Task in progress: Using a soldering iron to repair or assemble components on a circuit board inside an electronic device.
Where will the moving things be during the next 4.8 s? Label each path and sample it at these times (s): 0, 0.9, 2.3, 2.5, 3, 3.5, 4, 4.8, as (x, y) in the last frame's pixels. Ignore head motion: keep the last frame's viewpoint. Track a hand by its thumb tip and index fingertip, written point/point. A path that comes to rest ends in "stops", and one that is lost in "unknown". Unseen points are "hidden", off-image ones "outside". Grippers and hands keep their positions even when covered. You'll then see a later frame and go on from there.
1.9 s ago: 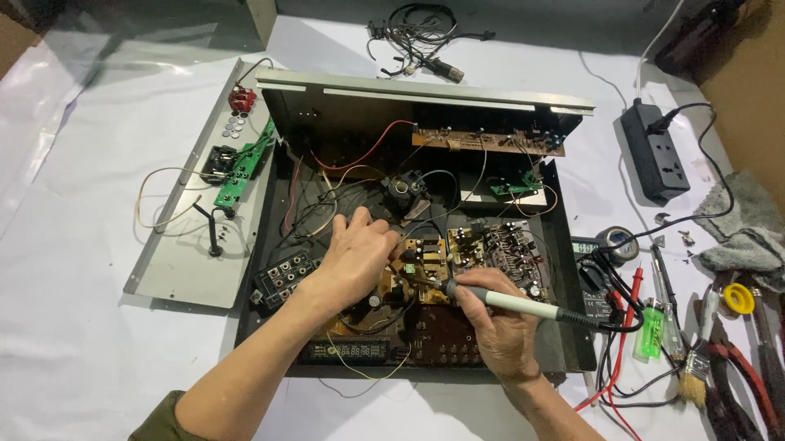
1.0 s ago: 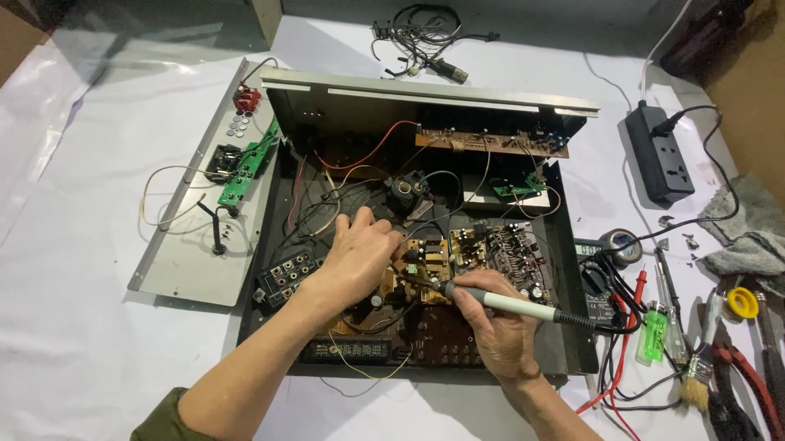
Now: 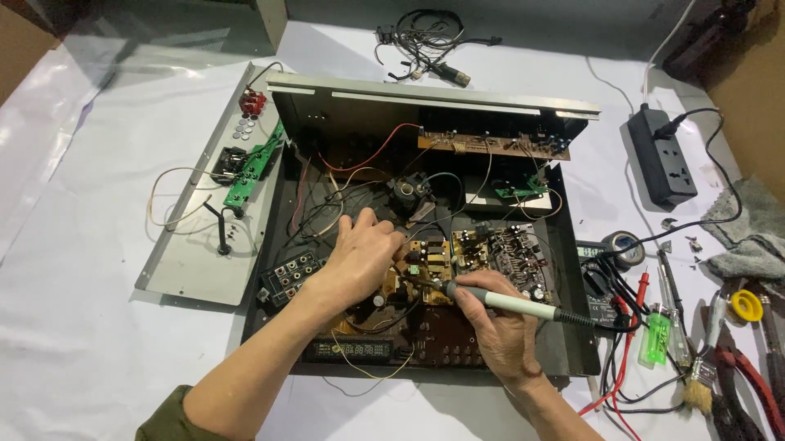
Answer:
left hand: (380, 259)/(391, 260) (383, 260)/(390, 264) (388, 267)/(393, 262) (387, 266)/(390, 264) (394, 277)/(393, 266) (391, 280)/(392, 265) (390, 270)/(391, 264) (383, 262)/(385, 263)

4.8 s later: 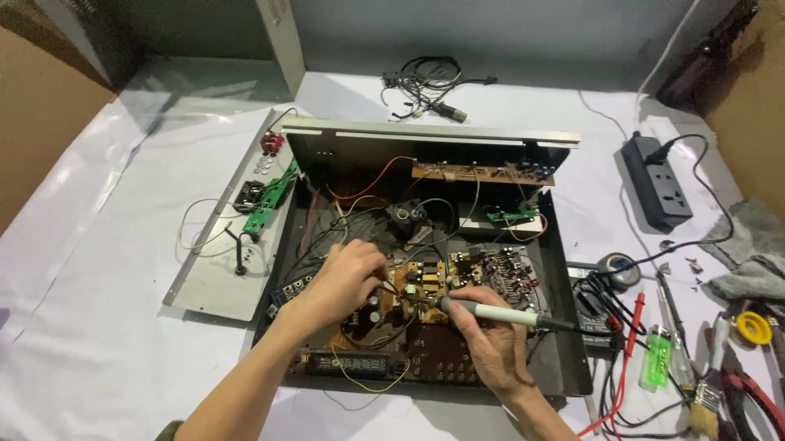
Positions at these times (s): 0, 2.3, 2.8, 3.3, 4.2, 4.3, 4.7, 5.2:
white soldering iron: (491, 312) (493, 306) (495, 303) (500, 302) stops
right hand: (452, 307)/(449, 297) (457, 301)/(455, 294) (460, 299)/(456, 291) (463, 294)/(462, 290) (463, 296)/(463, 292) (463, 295)/(463, 291) (466, 291)/(467, 289) (470, 292)/(469, 288)

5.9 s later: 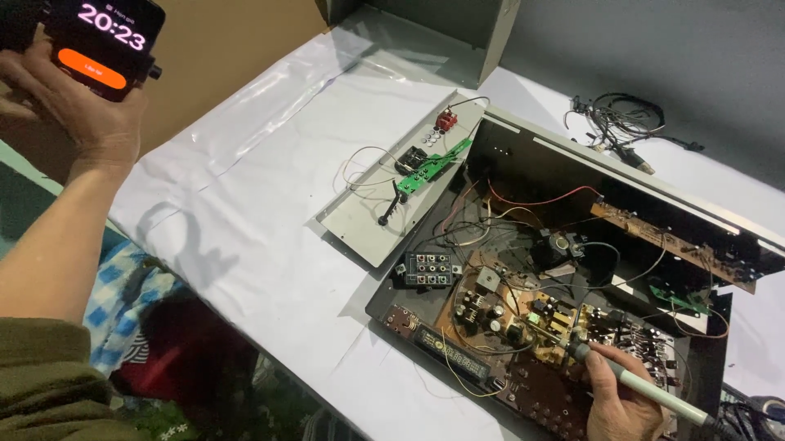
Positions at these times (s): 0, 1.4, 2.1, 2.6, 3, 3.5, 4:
smartphone in black strap mount: (107, 43) (152, 147) (236, 153) hidden hidden hidden hidden
left hand: (148, 65)/(53, 34) (165, 179)/(107, 159) unknown
right hand: (594, 351)/(593, 346) (590, 348)/(594, 341) (577, 347)/(577, 338) (580, 355)/(579, 345) stops

